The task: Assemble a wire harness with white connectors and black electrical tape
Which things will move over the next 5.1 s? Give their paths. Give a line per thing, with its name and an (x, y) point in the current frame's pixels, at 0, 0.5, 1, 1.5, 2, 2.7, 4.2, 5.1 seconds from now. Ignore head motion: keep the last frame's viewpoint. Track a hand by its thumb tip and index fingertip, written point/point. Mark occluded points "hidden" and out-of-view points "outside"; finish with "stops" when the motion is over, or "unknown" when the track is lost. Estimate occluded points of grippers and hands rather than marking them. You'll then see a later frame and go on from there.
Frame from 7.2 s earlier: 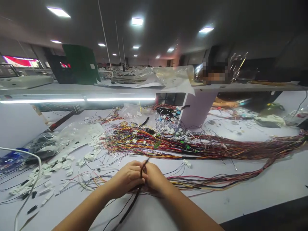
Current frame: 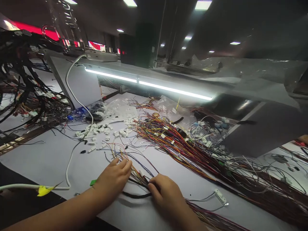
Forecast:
multicolored wire harness with black taped branches: (143, 182) (146, 178) (152, 191) (155, 190) (141, 177) (129, 162) (142, 172) (135, 165)
left hand: (126, 174)/(131, 172) (120, 197)/(130, 186) (129, 201)/(129, 206) (140, 174)/(147, 162) (121, 157)/(121, 151) (122, 150)/(123, 141) (153, 156)/(151, 161) (137, 139)/(144, 141)
right hand: (151, 187)/(149, 186) (153, 174)/(151, 172) (144, 208)/(139, 201) (143, 218)/(141, 213) unknown

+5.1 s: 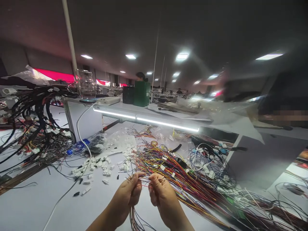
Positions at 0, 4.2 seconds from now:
multicolored wire harness with black taped branches: (135, 209) (182, 211)
left hand: (137, 174)/(143, 176) (124, 180)/(130, 175)
right hand: (155, 174)/(152, 183) (246, 169)/(240, 168)

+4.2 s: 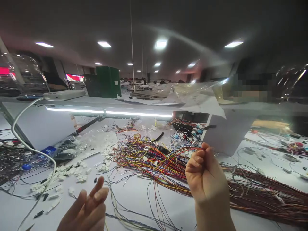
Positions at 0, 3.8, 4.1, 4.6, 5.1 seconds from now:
multicolored wire harness with black taped branches: (152, 205) (140, 223) (141, 216) (114, 230) outside
right hand: (209, 148)/(205, 147) (202, 149)/(200, 148) (194, 158)/(190, 156) (134, 193)/(131, 175) outside

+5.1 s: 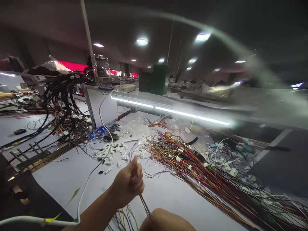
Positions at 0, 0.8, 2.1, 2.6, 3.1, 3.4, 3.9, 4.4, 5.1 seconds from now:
multicolored wire harness with black taped branches: (143, 202) (132, 175) (155, 173) (141, 164) (130, 163) (135, 161) (134, 163) (138, 164) (146, 168)
left hand: (136, 158)/(137, 176) (128, 156)/(135, 157) unknown
right hand: outside (136, 169)/(133, 174) (158, 164)/(152, 163) unknown

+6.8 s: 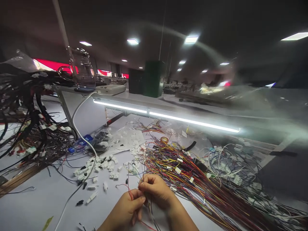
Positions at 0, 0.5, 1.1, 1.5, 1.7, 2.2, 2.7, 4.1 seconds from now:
multicolored wire harness with black taped branches: (148, 209) (150, 208) (151, 209) (149, 209) (141, 197) (127, 194) (117, 203) (127, 189)
left hand: (147, 196)/(145, 203) (139, 201)/(138, 201) (142, 195)/(139, 202) (132, 180)/(132, 182) (124, 175)/(121, 167) (115, 174)/(115, 161) (106, 166)/(111, 164) (118, 171)/(120, 170)
right hand: (140, 187)/(146, 189) (145, 183)/(148, 186) (154, 168)/(156, 156) (159, 165)/(160, 157) (144, 178)/(143, 169) (131, 188)/(125, 182) (120, 200)/(120, 180) (126, 172)/(128, 176)

